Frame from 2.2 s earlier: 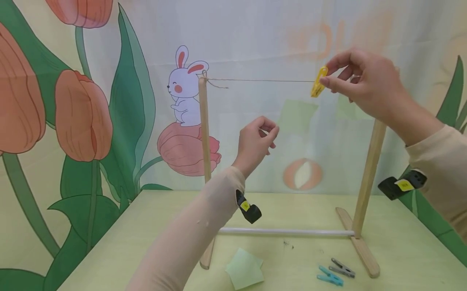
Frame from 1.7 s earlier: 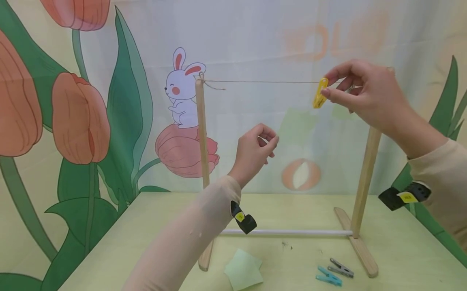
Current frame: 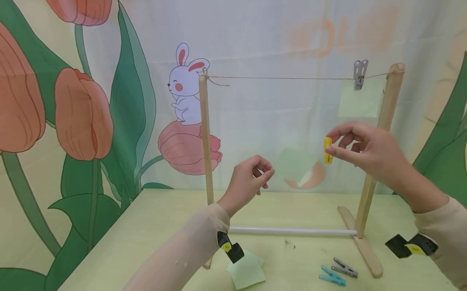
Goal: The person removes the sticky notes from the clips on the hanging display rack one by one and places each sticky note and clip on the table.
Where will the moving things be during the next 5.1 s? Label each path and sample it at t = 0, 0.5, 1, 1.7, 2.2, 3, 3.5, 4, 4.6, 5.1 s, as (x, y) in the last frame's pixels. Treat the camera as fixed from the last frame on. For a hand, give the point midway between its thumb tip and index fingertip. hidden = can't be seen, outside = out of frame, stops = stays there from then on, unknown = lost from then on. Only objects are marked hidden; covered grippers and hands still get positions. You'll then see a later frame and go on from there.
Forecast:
yellow clip: (328, 150) (325, 174) (327, 196) (326, 235) (325, 262) (329, 283) (329, 284) (330, 285) (334, 288) (334, 288)
light green sticky note: (295, 167) (287, 182) (281, 202) (266, 234) (255, 260) (246, 267) stops
left hand: (270, 170) (266, 184) (259, 203) (246, 228) (238, 250) (232, 256) (229, 256) (231, 247) (240, 237) (248, 224)
right hand: (320, 146) (318, 169) (318, 188) (315, 224) (315, 254) (316, 275) (315, 280) (316, 280) (319, 260) (322, 243)

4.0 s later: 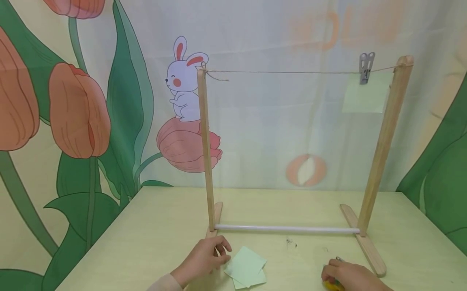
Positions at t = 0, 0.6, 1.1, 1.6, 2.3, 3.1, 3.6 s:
left hand: (231, 246) (240, 236) (249, 223) (261, 206) (273, 180) (302, 152) unknown
right hand: (318, 280) (321, 260) (324, 243) (328, 219) (339, 171) (358, 112) unknown

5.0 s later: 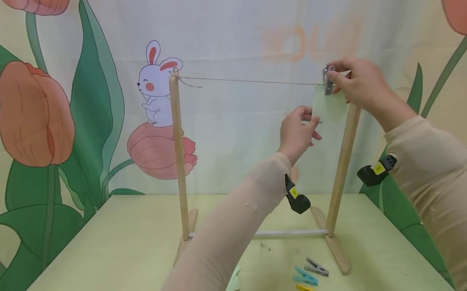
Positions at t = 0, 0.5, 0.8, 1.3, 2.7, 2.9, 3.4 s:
gray clip: (329, 80) (326, 82) (326, 83) (327, 80) (332, 68) (330, 71) hidden
light green sticky note: (329, 103) (329, 104) (327, 106) (326, 105) (317, 113) (311, 115) hidden
left hand: (312, 118) (312, 119) (310, 121) (307, 119) (295, 124) (291, 124) unknown
right hand: (319, 75) (318, 74) (316, 77) (318, 77) (326, 68) (324, 71) unknown

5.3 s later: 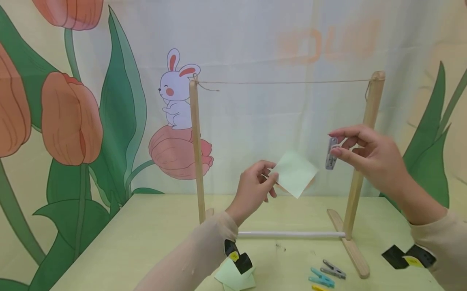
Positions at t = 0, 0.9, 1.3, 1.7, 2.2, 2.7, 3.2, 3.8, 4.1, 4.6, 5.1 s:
gray clip: (332, 153) (331, 193) (331, 209) (332, 222) (334, 238) (338, 252) (341, 269) (343, 274) (344, 276) (345, 281) (346, 285)
light green sticky note: (295, 174) (281, 201) (275, 214) (267, 225) (259, 240) (249, 250) (242, 258) (236, 267) stops
left hand: (275, 169) (264, 194) (258, 205) (252, 214) (245, 226) (237, 236) (231, 243) (227, 251) (225, 253) (224, 256) (224, 257)
right hand: (323, 145) (323, 183) (321, 198) (322, 210) (322, 222) (325, 235) (325, 250) (326, 260) (326, 263) (325, 269) (324, 274)

